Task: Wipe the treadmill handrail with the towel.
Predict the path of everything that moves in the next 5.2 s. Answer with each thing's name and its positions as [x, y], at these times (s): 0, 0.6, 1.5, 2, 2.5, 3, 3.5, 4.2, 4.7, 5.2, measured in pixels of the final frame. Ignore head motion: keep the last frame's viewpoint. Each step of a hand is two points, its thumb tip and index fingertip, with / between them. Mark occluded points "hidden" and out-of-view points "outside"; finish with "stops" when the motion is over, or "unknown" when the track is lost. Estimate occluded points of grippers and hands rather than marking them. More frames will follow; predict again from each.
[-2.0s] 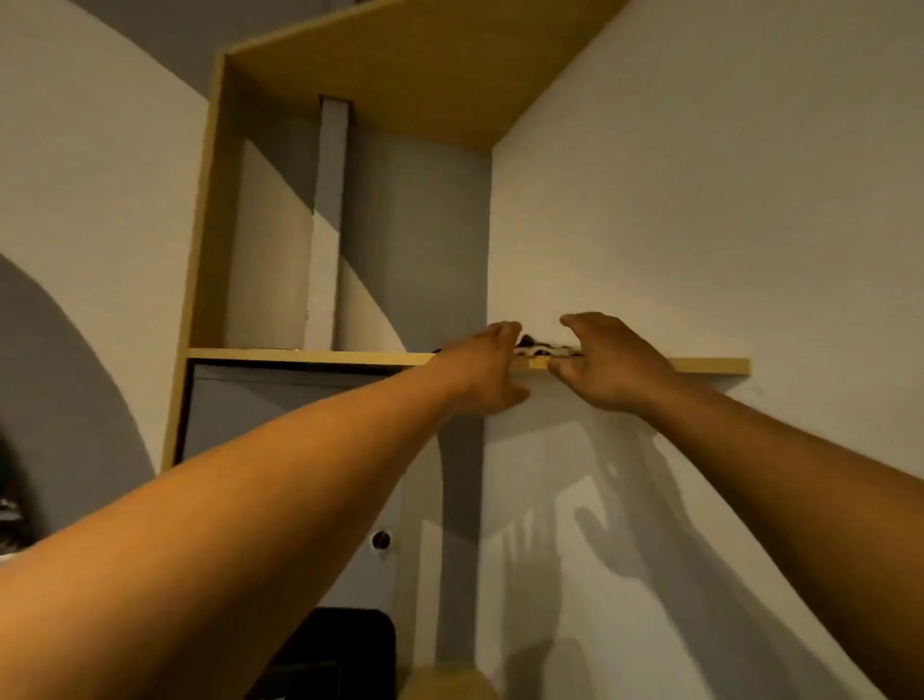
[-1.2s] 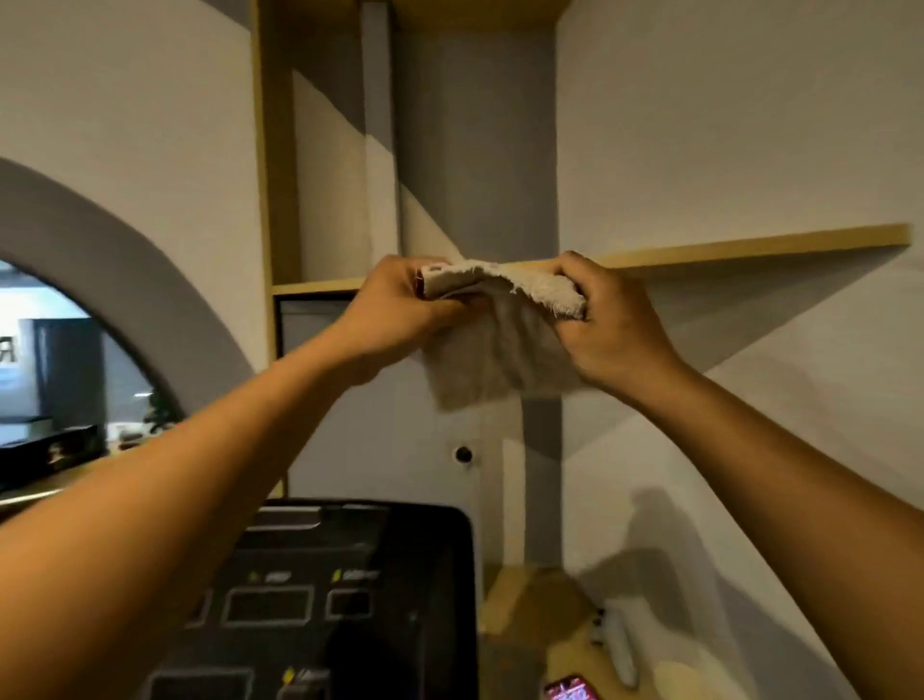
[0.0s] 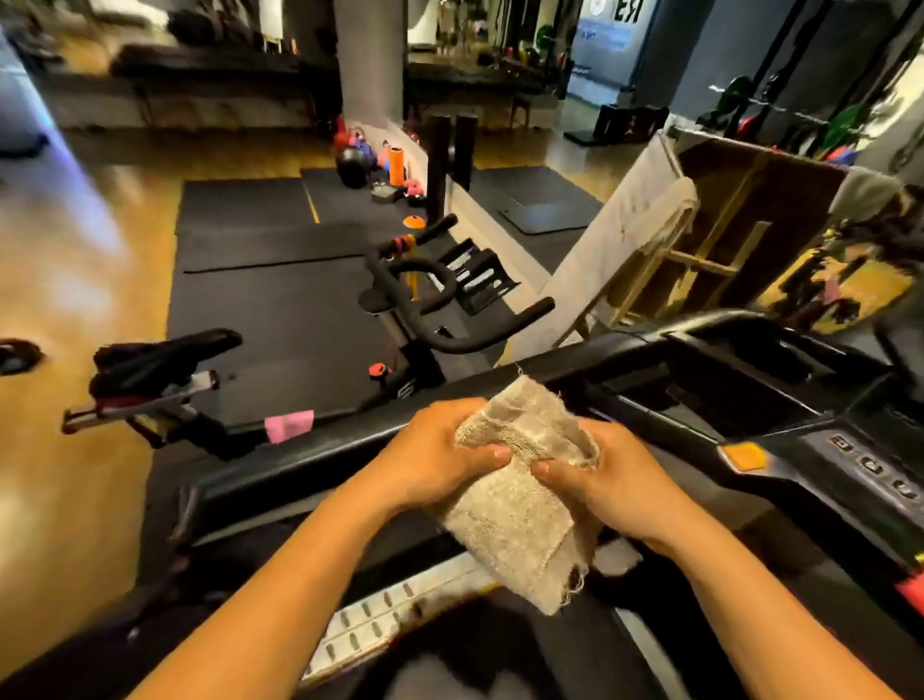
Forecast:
off-white frayed towel: [521, 488] [307, 527] [258, 500] [276, 504] [281, 481] [300, 456] [195, 498] [308, 454] [235, 477] [377, 436]
left hand: [513, 453]/[514, 433] [263, 504]/[268, 489] [188, 468]/[196, 452] [226, 468]/[240, 474] [249, 456]/[230, 456] [297, 486]/[285, 443] [192, 510]/[183, 464] [290, 477]/[288, 436] [247, 495]/[230, 454] [282, 494]/[274, 444]
right hand: [532, 468]/[528, 452] [318, 488]/[300, 476] [270, 476]/[266, 445] [307, 457]/[285, 450] [312, 446]/[303, 426] [313, 472]/[314, 437] [201, 532]/[202, 462] [300, 477]/[322, 434] [250, 489]/[257, 452] [384, 422]/[393, 402]

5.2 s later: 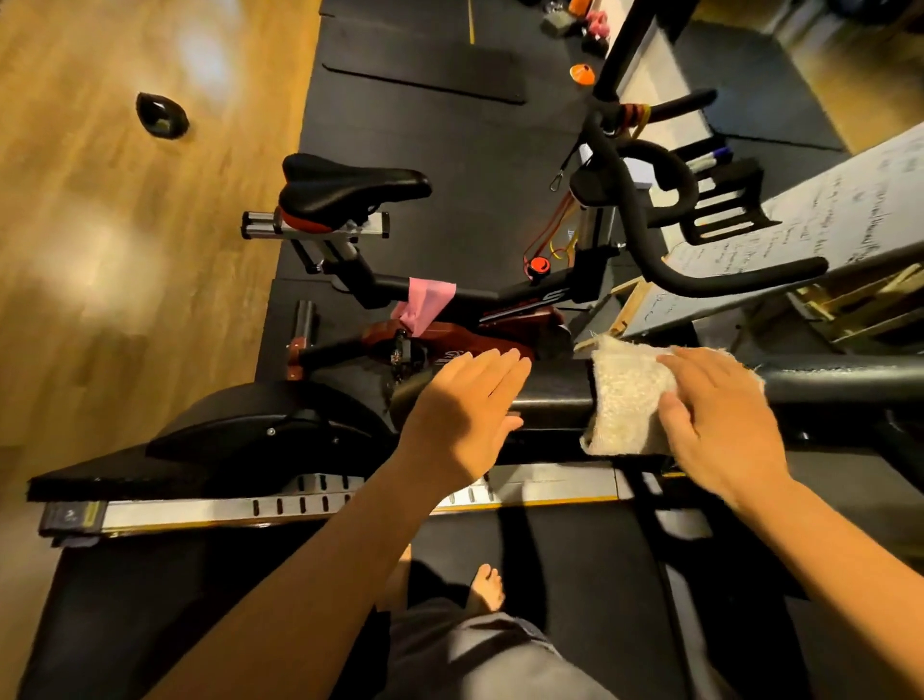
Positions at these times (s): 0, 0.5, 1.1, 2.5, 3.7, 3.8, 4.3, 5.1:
off-white frayed towel: [635, 397] [461, 377] [508, 391] [619, 400] [475, 414] [554, 398] [499, 413] [522, 353]
left hand: [514, 423]/[518, 364] [446, 364]/[450, 334] [444, 345]/[459, 321] [481, 355]/[499, 354] [510, 373]/[487, 395] [518, 367]/[515, 386] [497, 337]/[512, 350] [430, 332]/[455, 310]
right hand: [665, 391]/[662, 361] [453, 394]/[463, 360] [520, 376]/[523, 352] [623, 429]/[626, 377] [494, 419]/[501, 406] [570, 418]/[578, 423] [504, 387]/[531, 418] [428, 346]/[434, 370]

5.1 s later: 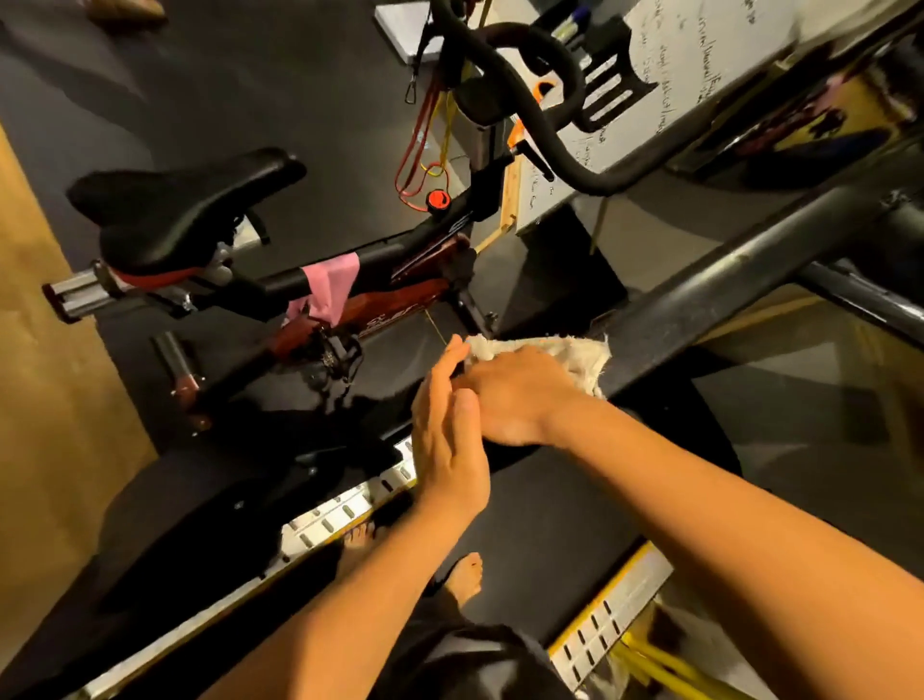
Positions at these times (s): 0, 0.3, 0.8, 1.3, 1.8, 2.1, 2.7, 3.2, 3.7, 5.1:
off-white frayed towel: [563, 357] [630, 282] [566, 347] [717, 265] [751, 266] [796, 251] [887, 188] [786, 296] [739, 312] [779, 195]
left hand: [474, 387]/[473, 340] [497, 393]/[493, 350] [536, 408]/[481, 351] [596, 401]/[575, 331] [729, 366]/[696, 298] [750, 336]/[733, 275] [778, 320]/[767, 259] [797, 308]/[779, 261] [799, 296]/[789, 260] [751, 266]/[726, 239]
right hand: [462, 392]/[468, 408] [590, 304]/[576, 311] [460, 386]/[481, 404] [677, 293]/[661, 280] [733, 300]/[720, 272] [757, 278]/[745, 254] [857, 205]/[848, 189] [744, 296]/[801, 291] [755, 312]/[734, 324] [754, 208]/[729, 231]

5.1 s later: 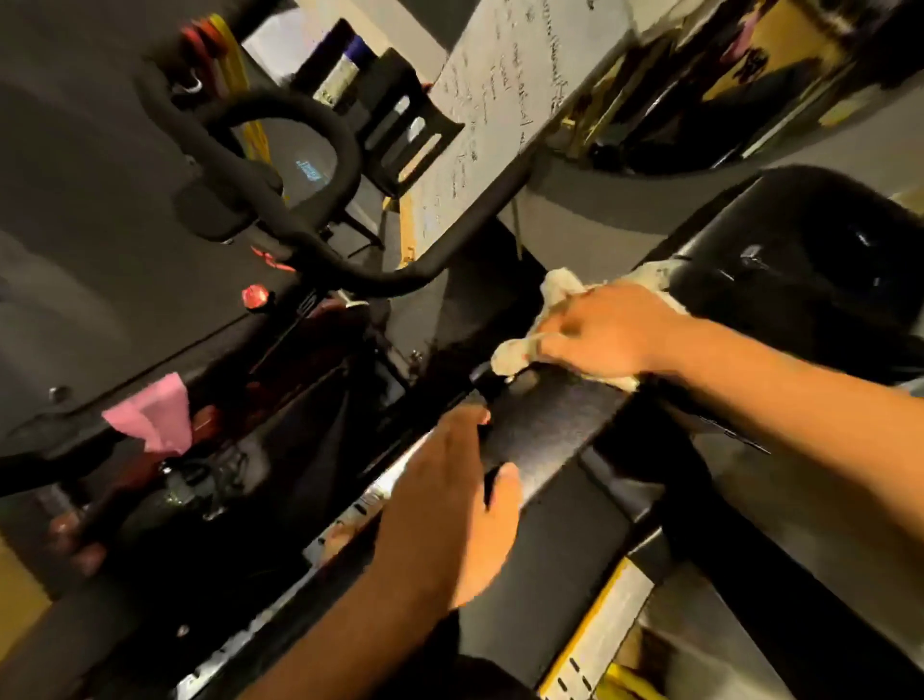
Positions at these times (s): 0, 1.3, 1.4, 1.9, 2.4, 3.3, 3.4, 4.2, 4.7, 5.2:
off-white frayed towel: [570, 306] [579, 302] [548, 350] [658, 304] [635, 359] [821, 162] [851, 174] [711, 184] [599, 265] [809, 153]
left hand: [510, 459]/[487, 405] [495, 429]/[476, 373] [504, 436]/[485, 374] [570, 493]/[535, 401] [594, 477]/[548, 382] [694, 340]/[698, 254] [692, 341]/[699, 252] [688, 326]/[686, 250] [687, 331]/[677, 266] [694, 340]/[682, 266]
right hand: [527, 345]/[532, 346] [542, 355]/[527, 347] [509, 417]/[491, 388] [637, 344]/[616, 305] [602, 431]/[576, 361] [800, 169]/[818, 159] [821, 159]/[834, 159] [691, 197]/[705, 198] [609, 264]/[599, 279] [764, 168]/[760, 157]

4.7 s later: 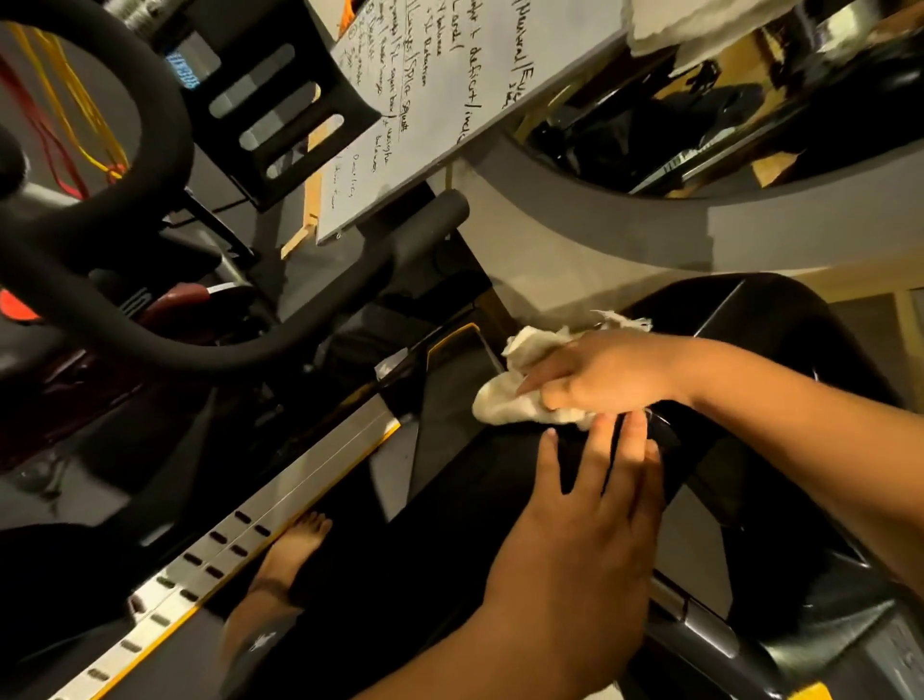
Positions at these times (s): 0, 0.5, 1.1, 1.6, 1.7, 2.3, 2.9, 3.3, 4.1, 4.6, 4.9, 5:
off-white frayed towel: [537, 375] [796, 273] [824, 288] [830, 413] [831, 412] [810, 408] [882, 405] [747, 359] [753, 377] [826, 425] [850, 378] [842, 406]
left hand: [639, 536]/[640, 433] [645, 547]/[647, 436] [768, 429]/[762, 343] [766, 415]/[757, 333] [766, 415]/[757, 334] [771, 414]/[759, 335] [771, 417]/[764, 333] [768, 416]/[761, 332] [774, 422]/[758, 334] [767, 417]/[759, 333] stops
right hand: [551, 385]/[534, 386] [747, 279]/[739, 254] [786, 302]/[796, 271] [843, 449]/[845, 425] [848, 446]/[845, 424] [818, 408]/[806, 405] [891, 424]/[905, 417] [737, 383]/[733, 374] [760, 401]/[749, 381] [821, 453]/[833, 409] [848, 422]/[854, 379] [842, 449]/[834, 410]

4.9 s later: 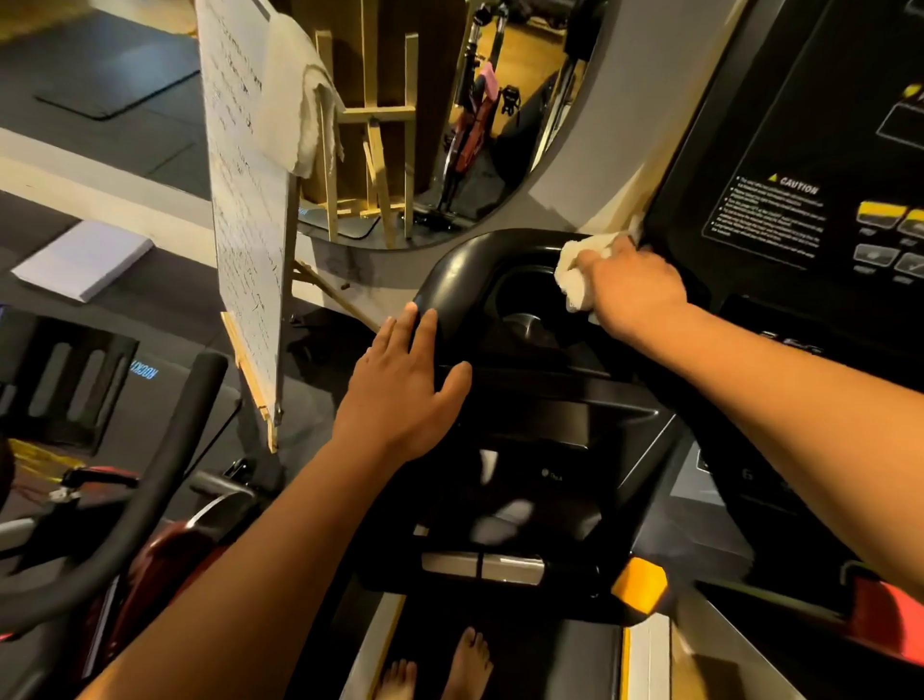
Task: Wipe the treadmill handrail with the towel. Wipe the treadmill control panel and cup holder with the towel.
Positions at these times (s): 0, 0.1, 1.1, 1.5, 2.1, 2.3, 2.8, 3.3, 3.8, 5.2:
off-white frayed towel: [579, 268] [580, 295] [555, 324] [533, 309] [567, 285] [567, 315] [549, 282] [563, 307] [538, 323] [545, 339]
left hand: [461, 359]/[428, 302] [462, 360]/[429, 302] [539, 265]/[538, 262] [555, 203]/[543, 228] [475, 240]/[491, 227] [482, 251]/[483, 244] [536, 239]/[548, 206] [521, 329]/[533, 271] [489, 341]/[506, 309] [510, 352]/[517, 354]
right hand: [604, 301]/[589, 266] [605, 327]/[585, 300] [590, 280]/[564, 272] [539, 293]/[544, 243] [697, 223]/[671, 208] [684, 240]/[671, 253] [601, 229]/[602, 178] [595, 327]/[593, 301] [586, 354]/[557, 341] [583, 355]/[573, 370]

